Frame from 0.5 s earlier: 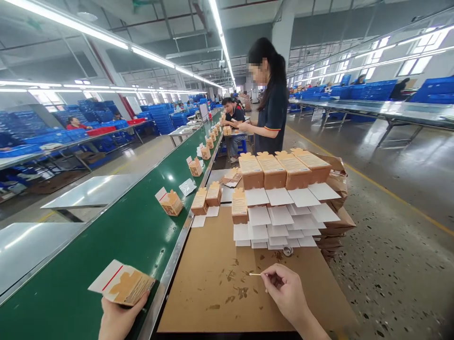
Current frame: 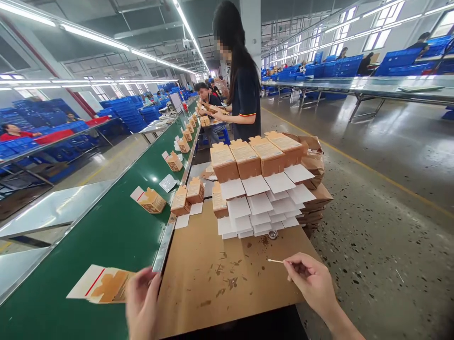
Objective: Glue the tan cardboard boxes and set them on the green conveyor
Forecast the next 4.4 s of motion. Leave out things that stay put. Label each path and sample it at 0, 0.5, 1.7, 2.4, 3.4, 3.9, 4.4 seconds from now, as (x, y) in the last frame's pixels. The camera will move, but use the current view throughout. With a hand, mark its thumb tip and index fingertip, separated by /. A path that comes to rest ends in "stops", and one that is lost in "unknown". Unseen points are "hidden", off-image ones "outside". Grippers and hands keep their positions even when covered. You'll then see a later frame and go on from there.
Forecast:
thin wooden glue stick: (277, 262) (291, 263) (241, 273) (250, 270) (254, 265) (278, 255) (288, 252)
tan cardboard box: (219, 197) (218, 199) (199, 252) (204, 266) (87, 324) (95, 295) (95, 295)
left hand: (168, 258)/(162, 259) (218, 197)/(216, 205) (214, 265)/(204, 256) (223, 284)/(211, 263) (122, 315)/(91, 332) (187, 231)/(185, 231) unknown
right hand: (283, 260)/(283, 271) (299, 264)/(297, 272) (247, 269)/(247, 277) (252, 267)/(256, 278) (258, 263)/(261, 271) (287, 255)/(285, 263) (297, 252)/(294, 259)

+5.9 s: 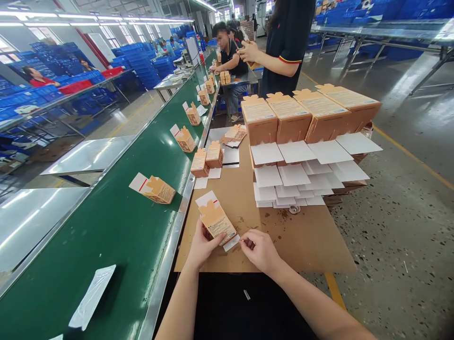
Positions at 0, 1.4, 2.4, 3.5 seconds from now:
thin wooden glue stick: (240, 239) (269, 233) (309, 229) (243, 243)
tan cardboard box: (216, 220) (136, 241) (172, 159) (172, 159)
tan cardboard box: (200, 162) (200, 162) (192, 166) (214, 218)
left hand: (225, 231)/(214, 218) (160, 243)/(140, 243) (200, 172)/(191, 172) (219, 225)/(212, 219)
right hand: (241, 241)/(240, 248) (276, 232)/(276, 240) (318, 232)/(315, 237) (247, 242)/(246, 250)

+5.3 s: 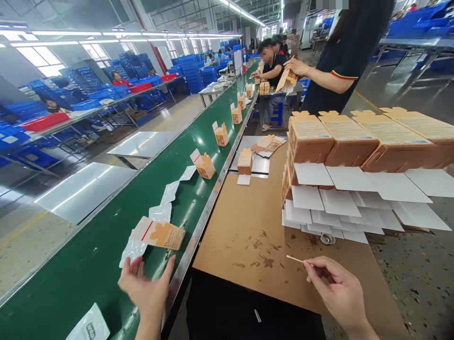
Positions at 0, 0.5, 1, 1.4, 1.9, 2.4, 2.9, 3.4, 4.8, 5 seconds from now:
thin wooden glue stick: (295, 259) (316, 275) (341, 267) (335, 241) (278, 260) (264, 261) (293, 276) (296, 274) (350, 268) (337, 243)
tan cardboard box: (245, 161) (245, 161) (238, 192) (230, 230) (238, 231) (239, 235) (239, 252) (169, 238) (214, 206) (214, 206)
tan cardboard box: hidden hidden hidden hidden hidden hidden hidden hidden (260, 180) (258, 203)
left hand: (173, 256)/(138, 257) (237, 162)/(232, 161) unknown
right hand: (303, 263)/(302, 270) (327, 279)/(324, 289) (355, 274)/(346, 280) (339, 243)/(335, 251) (289, 262)/(285, 269) (270, 260)/(268, 271) (299, 276)/(297, 289) (304, 276)/(300, 285) (364, 277)/(352, 282) (343, 244)/(336, 252)

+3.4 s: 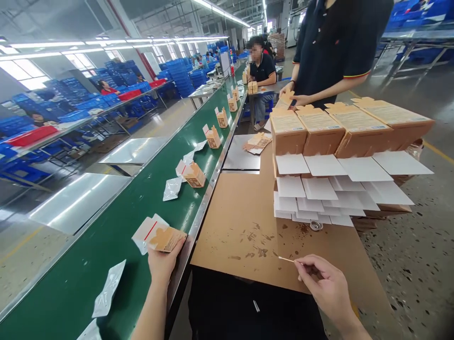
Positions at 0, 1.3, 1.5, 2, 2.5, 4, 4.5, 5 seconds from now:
thin wooden glue stick: (287, 260) (334, 248) (323, 228) (296, 236) (258, 244) (280, 254) (299, 255) (315, 259)
tan cardboard box: (165, 238) (219, 147) stops
tan cardboard box: hidden (245, 175) (237, 195) (237, 214) (236, 218) (157, 247) (194, 178) (194, 178)
tan cardboard box: (288, 131) (288, 131) (288, 131) (288, 131) (288, 131) (288, 131) (288, 131) (259, 173)
left hand: (180, 236)/(163, 237) (247, 175)/(241, 177) (233, 202)/(228, 196) (241, 227)/(231, 217) (244, 233)/(232, 220) (172, 247)/(147, 249) unknown
right hand: (294, 260)/(292, 269) (345, 254)/(336, 260) (328, 228)/(323, 235) (303, 238)/(298, 242) (259, 243)/(258, 251) (287, 254)/(286, 264) (309, 256)/(305, 268) (328, 264)/(323, 273)

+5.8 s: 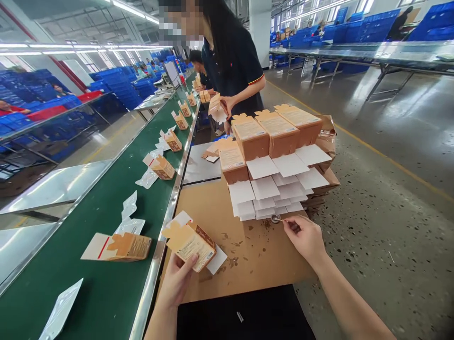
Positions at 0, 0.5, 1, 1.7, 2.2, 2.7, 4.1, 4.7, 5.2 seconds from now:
thin wooden glue stick: (280, 220) (258, 241) (227, 257) (250, 253) (246, 260) (246, 256) (283, 240) (280, 219) (221, 256)
tan cardboard box: (191, 242) (195, 237) (197, 236) (207, 251) (166, 260) hidden (137, 207) stops
tan cardboard box: (233, 161) (233, 161) (233, 161) (233, 161) (233, 161) (233, 161) (203, 162) (190, 241) (181, 243)
left hand: (194, 250)/(190, 241) (204, 244)/(198, 237) (209, 246)/(201, 235) (221, 260)/(206, 247) (189, 259)/(168, 256) unknown
right hand: (282, 218)/(283, 226) (263, 239)/(261, 245) (230, 256)/(230, 265) (255, 251)/(255, 260) (253, 258)/(253, 270) (252, 257)/(252, 264) (291, 242)/(289, 249) (281, 217)/(284, 224) (221, 256)/(220, 264)

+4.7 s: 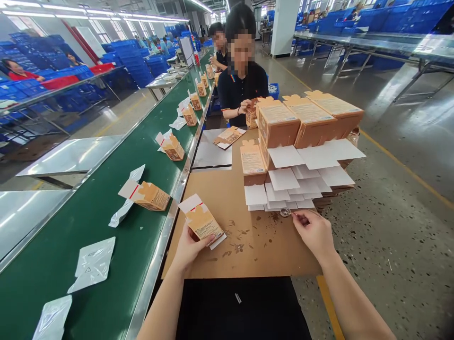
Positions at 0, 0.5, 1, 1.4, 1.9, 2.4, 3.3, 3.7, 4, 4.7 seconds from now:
thin wooden glue stick: (290, 213) (226, 241) (241, 238) (251, 243) (250, 249) (253, 243) (292, 232) (290, 213) (276, 222) (235, 238)
tan cardboard box: (204, 222) (197, 223) (200, 229) (210, 228) (153, 247) (148, 200) stops
tan cardboard box: (253, 161) (253, 161) (253, 161) (253, 161) (253, 161) (253, 161) (234, 160) (204, 213) (207, 214) (208, 216)
left hand: (214, 233)/(200, 220) (215, 233)/(203, 223) (219, 241)/(205, 226) (219, 241)/(205, 226) (190, 238)/(170, 231) (151, 240)/(118, 247) (234, 164)/(234, 163) (208, 218)/(204, 211) (214, 220)/(205, 214) (219, 228)/(209, 216)
right hand: (292, 211)/(294, 219) (226, 241)/(225, 248) (245, 237)/(243, 245) (256, 243)/(254, 252) (258, 248)/(256, 258) (262, 243)/(261, 252) (301, 235)/(297, 242) (289, 210)/(290, 217) (279, 224)/(276, 227) (238, 237)/(237, 245)

